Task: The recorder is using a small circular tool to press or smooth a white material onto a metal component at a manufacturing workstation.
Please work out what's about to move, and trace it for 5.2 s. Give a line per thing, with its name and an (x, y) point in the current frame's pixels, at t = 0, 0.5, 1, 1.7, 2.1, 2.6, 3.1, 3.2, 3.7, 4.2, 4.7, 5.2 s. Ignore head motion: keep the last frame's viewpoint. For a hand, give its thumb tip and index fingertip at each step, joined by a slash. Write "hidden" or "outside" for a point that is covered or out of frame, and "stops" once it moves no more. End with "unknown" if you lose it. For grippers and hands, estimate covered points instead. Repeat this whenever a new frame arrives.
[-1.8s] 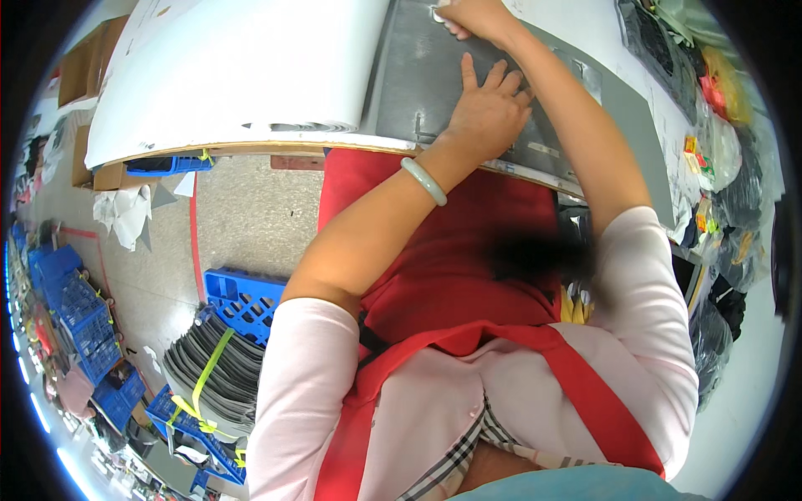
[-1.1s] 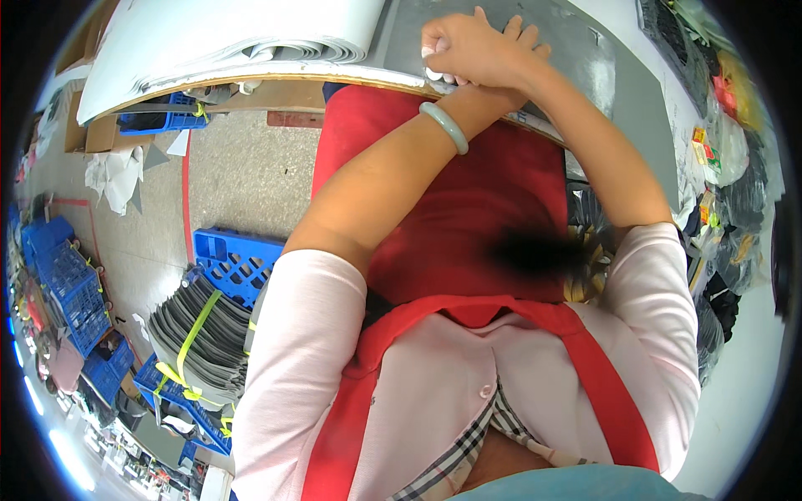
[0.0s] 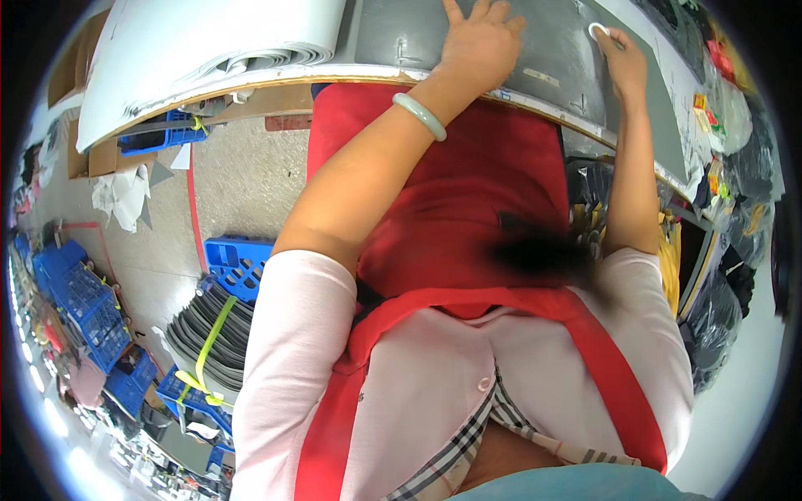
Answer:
round white chalk: (598, 30) (602, 30) hidden hidden hidden (663, 82) (638, 80) (639, 79) (614, 38) hidden hidden hidden
dark gray slotted template: (491, 28) (491, 28) (490, 18) (497, 17) (496, 6) (542, 10) (542, 27) (542, 23) (498, 21) (487, 27) stops
gray sheet with white backing: (658, 106) (658, 106) (658, 106) (658, 106) (668, 119) outside (235, 7) stops
left hand: (512, 42)/(513, 22) (509, 36)/(510, 16) (501, 95)/(511, 80) (505, 79)/(533, 71) (577, 84)/(587, 78) outside (122, 74)/(123, 90) (137, 83)/(138, 102) (213, 12)/(192, 2) (408, 71)/(412, 52) (408, 70)/(405, 57) (405, 70)/(401, 58)
right hand: (593, 30)/(595, 32) (607, 30)/(603, 32) (614, 21)/(602, 12) (614, 24)/(601, 15) (641, 47)/(626, 31) (659, 79)/(648, 65) (640, 81)/(622, 69) (640, 82)/(623, 70) (617, 42)/(608, 35) (590, 31)/(592, 41) (591, 33)/(594, 43) (584, 29)/(588, 40)

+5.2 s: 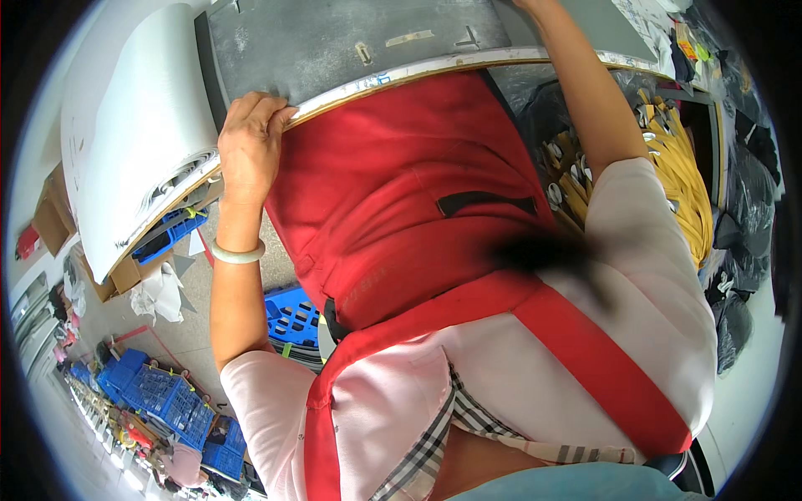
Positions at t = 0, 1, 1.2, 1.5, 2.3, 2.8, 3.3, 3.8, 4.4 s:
round white chalk: hidden outside outside outside (468, 37) (487, 38) outside outside outside
left hand: (290, 112)/(281, 105) (334, 87)/(326, 81) (389, 35)/(387, 33) (393, 19)/(390, 14) (389, 16)/outside (388, 16)/outside unknown
right hand: outside outside outside outside (473, 37)/(474, 29) (481, 34)/(479, 25) outside outside outside

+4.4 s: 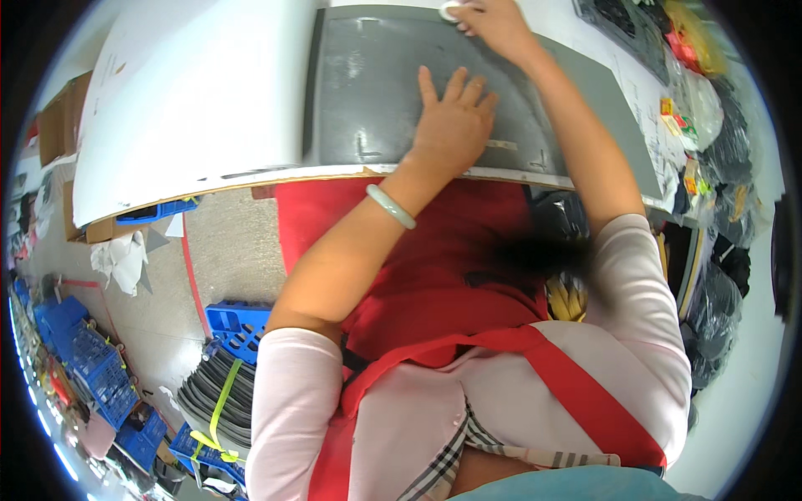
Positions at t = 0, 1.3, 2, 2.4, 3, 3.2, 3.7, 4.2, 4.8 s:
round white chalk: (450, 11) (379, 103) (371, 137) (427, 89) (549, 63) hidden hidden hidden hidden
left hand: (484, 117)/(489, 94) (498, 122)/(494, 92) (491, 118)/(490, 89) (494, 99)/(507, 80) (486, 107)/(487, 83) (497, 194)/(514, 177) (414, 154)/(416, 139) (411, 151)/(413, 139) (380, 156)/(406, 132)
right hand: (453, 9)/(453, 11) (370, 94)/(379, 94) (372, 141)/(378, 126) (433, 96)/(431, 85) (557, 67)/(551, 64) (553, 61)/(544, 53) (560, 56)/(551, 49) (554, 58)/(546, 55) (550, 59)/(543, 56)

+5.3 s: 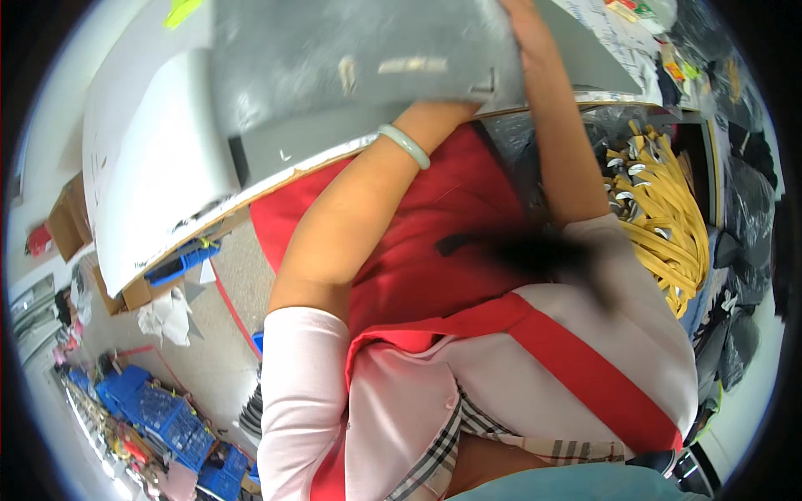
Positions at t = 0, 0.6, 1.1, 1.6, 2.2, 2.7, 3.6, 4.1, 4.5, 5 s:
round white chalk: hidden (514, 23) (512, 24) (465, 1) hidden hidden hidden hidden (455, 2) (461, 57)
dark gray slotted template: (357, 38) (372, 44) (381, 54) (357, 67) (355, 83) (356, 92) (355, 86) (354, 90) (362, 77) (350, 89)
gray sheet with white backing: (583, 56) (252, 81) (173, 161) (165, 169) stops
left hand: (476, 84)/(492, 65) outside (132, 237)/(139, 247) (124, 198)/(111, 195) (312, 156)/(300, 140) (312, 156)/(302, 147) (311, 157)/(302, 147) (310, 157)/(301, 147) (383, 84)/(379, 83) (383, 69)/(388, 50)
right hand: outside (509, 25)/(493, 20) (514, 26)/(498, 22) (468, 3)/(468, 4) (450, 3)/(459, 9) (446, 4)/(454, 10) (444, 5)/(455, 12) (445, 5)/(456, 10) (450, 5)/(455, 4) (464, 60)/(465, 56)

